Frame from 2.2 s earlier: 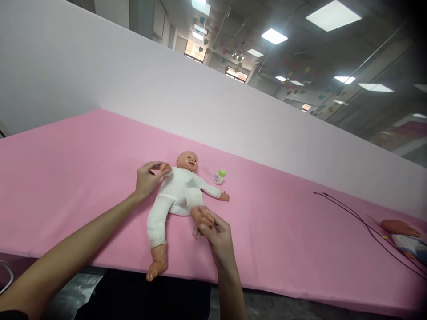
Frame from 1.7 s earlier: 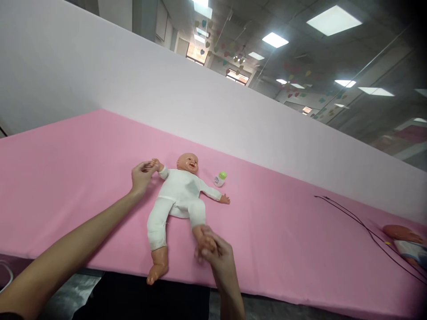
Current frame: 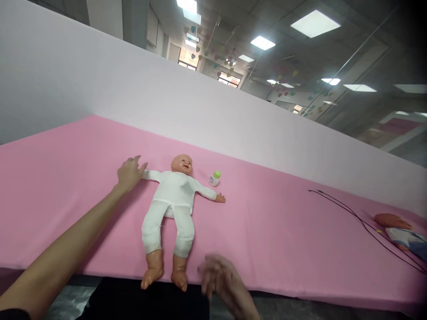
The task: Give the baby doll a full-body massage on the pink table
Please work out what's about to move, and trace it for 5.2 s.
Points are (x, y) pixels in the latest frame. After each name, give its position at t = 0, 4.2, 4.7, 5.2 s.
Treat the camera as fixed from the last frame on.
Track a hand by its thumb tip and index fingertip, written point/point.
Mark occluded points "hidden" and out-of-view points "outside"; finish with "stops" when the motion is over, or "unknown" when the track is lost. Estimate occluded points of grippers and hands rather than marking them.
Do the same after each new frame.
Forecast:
right hand: (221, 266)/(203, 254) (208, 185)/(200, 182) (196, 189)/(195, 193) (194, 190)/(193, 184)

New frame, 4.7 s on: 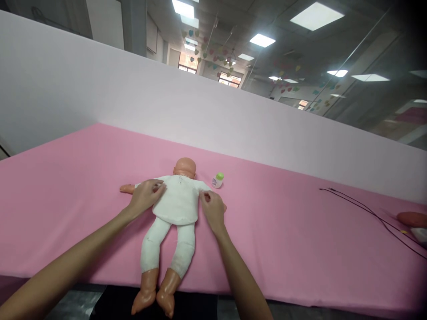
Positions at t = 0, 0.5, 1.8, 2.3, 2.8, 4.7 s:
left hand: (169, 188)/(167, 187) (186, 193)/(184, 187) unknown
right hand: (198, 193)/(197, 197) (196, 194)/(195, 187) unknown

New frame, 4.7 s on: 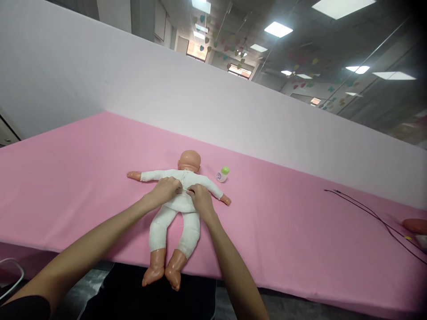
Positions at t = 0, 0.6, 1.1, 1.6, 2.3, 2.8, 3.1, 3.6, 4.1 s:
left hand: (180, 191)/(176, 198) (180, 195)/(177, 203) (172, 206)/(173, 212) (181, 175)/(182, 177) (182, 184)/(181, 190) (180, 191)/(179, 200) (181, 191)/(179, 199) (180, 197)/(180, 206) (173, 207)/(176, 215)
right hand: (188, 191)/(186, 196) (188, 196)/(185, 199) (186, 204)/(183, 210) unknown

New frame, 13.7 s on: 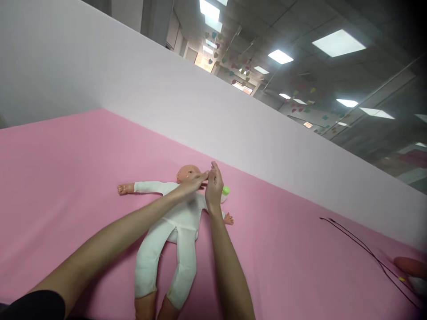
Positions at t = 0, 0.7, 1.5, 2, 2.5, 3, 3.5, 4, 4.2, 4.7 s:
left hand: (208, 170)/(211, 181) (191, 169)/(187, 167) (189, 168)/(186, 173) (192, 170)/(187, 172) (188, 167)/(185, 177) (190, 187)/(190, 169) (191, 186)/(190, 170) (192, 186)/(190, 170) (189, 182)/(189, 171) (172, 191)/(171, 175)
right hand: (212, 169)/(211, 161) (197, 172)/(195, 172) stops

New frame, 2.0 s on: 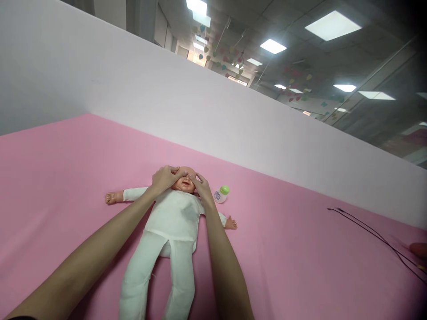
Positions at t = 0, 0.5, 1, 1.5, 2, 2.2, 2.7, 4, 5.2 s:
left hand: (186, 171)/(182, 173) (182, 168)/(180, 179) (185, 189)/(185, 170) (186, 188)/(185, 171) (187, 189)/(185, 170) (183, 184)/(184, 172) (164, 196)/(164, 178) (145, 188)/(143, 186) (160, 217)/(165, 215)

